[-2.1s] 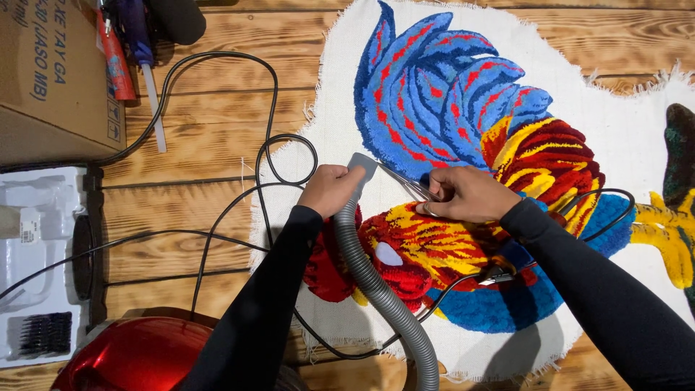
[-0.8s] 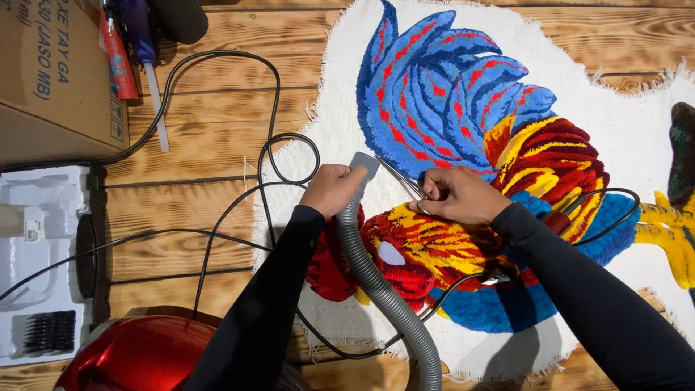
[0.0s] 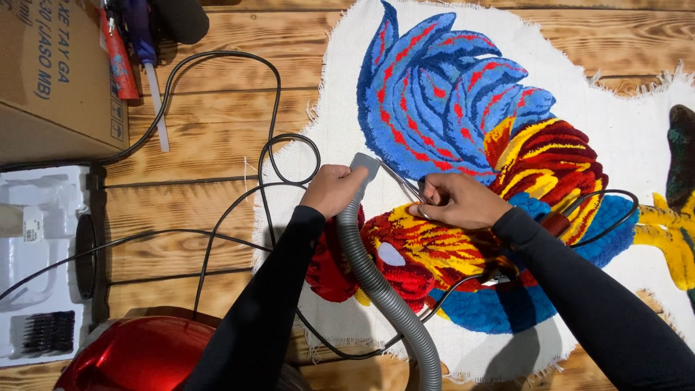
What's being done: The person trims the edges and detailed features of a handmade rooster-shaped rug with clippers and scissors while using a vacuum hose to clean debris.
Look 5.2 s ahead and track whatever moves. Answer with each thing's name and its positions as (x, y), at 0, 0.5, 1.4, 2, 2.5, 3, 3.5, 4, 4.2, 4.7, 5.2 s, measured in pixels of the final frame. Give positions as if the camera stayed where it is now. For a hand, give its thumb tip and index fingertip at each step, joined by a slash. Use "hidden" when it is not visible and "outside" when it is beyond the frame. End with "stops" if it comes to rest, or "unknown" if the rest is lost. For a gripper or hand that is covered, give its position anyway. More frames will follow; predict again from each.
metal scissors: (412, 188) (409, 185) (406, 184) (402, 182) (403, 183) (402, 180) (398, 178) (398, 179) (397, 177) (397, 179) (406, 187)
right hand: (413, 212)/(440, 205) (409, 205)/(433, 203) (408, 203)/(430, 200) (402, 204)/(429, 200) (412, 205)/(433, 199) (407, 201)/(429, 196) (400, 200)/(424, 196) (409, 198)/(427, 193) (407, 195)/(423, 192) (407, 199)/(425, 195) (411, 209)/(437, 203)

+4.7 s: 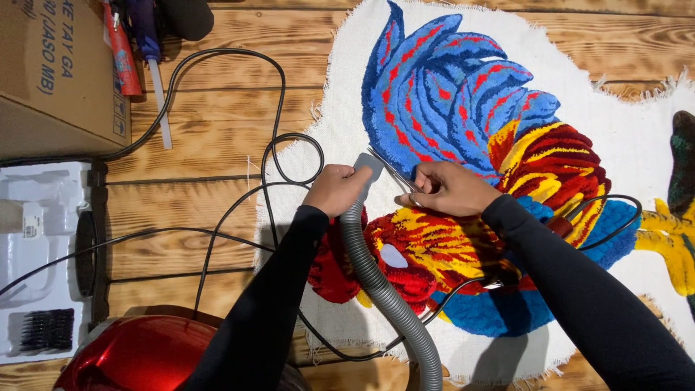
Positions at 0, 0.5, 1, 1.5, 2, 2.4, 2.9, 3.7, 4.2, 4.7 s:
metal scissors: (401, 178) (410, 187) stops
right hand: (411, 198)/(429, 195) (414, 208)/(440, 202) (423, 212)/(443, 212) (423, 212)/(443, 212) (420, 210)/(443, 212) (423, 212)/(443, 211) (419, 211)/(441, 212) stops

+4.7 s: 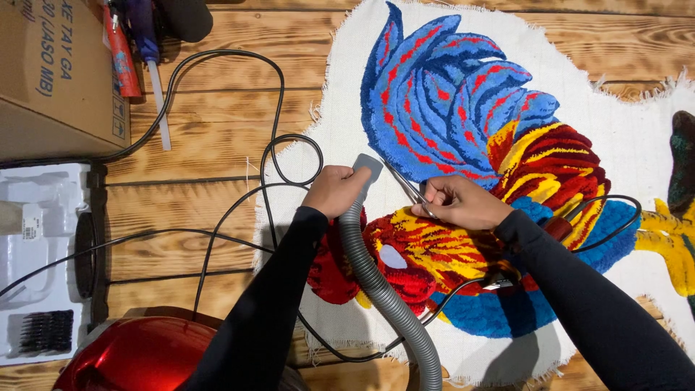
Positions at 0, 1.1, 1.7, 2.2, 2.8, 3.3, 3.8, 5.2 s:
right hand: (418, 210)/(435, 212) (425, 196)/(440, 205) (422, 195)/(435, 205) (422, 194)/(439, 202) (422, 198)/(441, 203) (418, 198)/(434, 202) stops

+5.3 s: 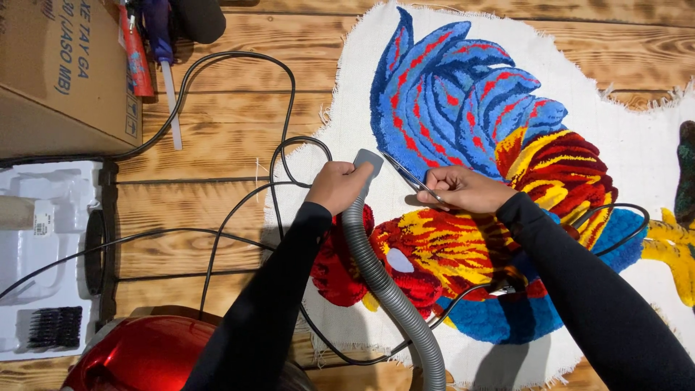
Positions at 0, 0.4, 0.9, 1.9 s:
gray ribbed vacuum hose: (379, 281) (381, 282) (381, 282) (366, 273)
metal scissors: (415, 179) (415, 181) (414, 179) (470, 138)
left hand: (369, 168)/(359, 194) (368, 169)/(358, 195) (369, 170)/(360, 194) (363, 168)/(346, 169)
right hand: (421, 196)/(438, 202) (423, 197)/(435, 202) (420, 192)/(436, 198) (463, 164)/(470, 169)

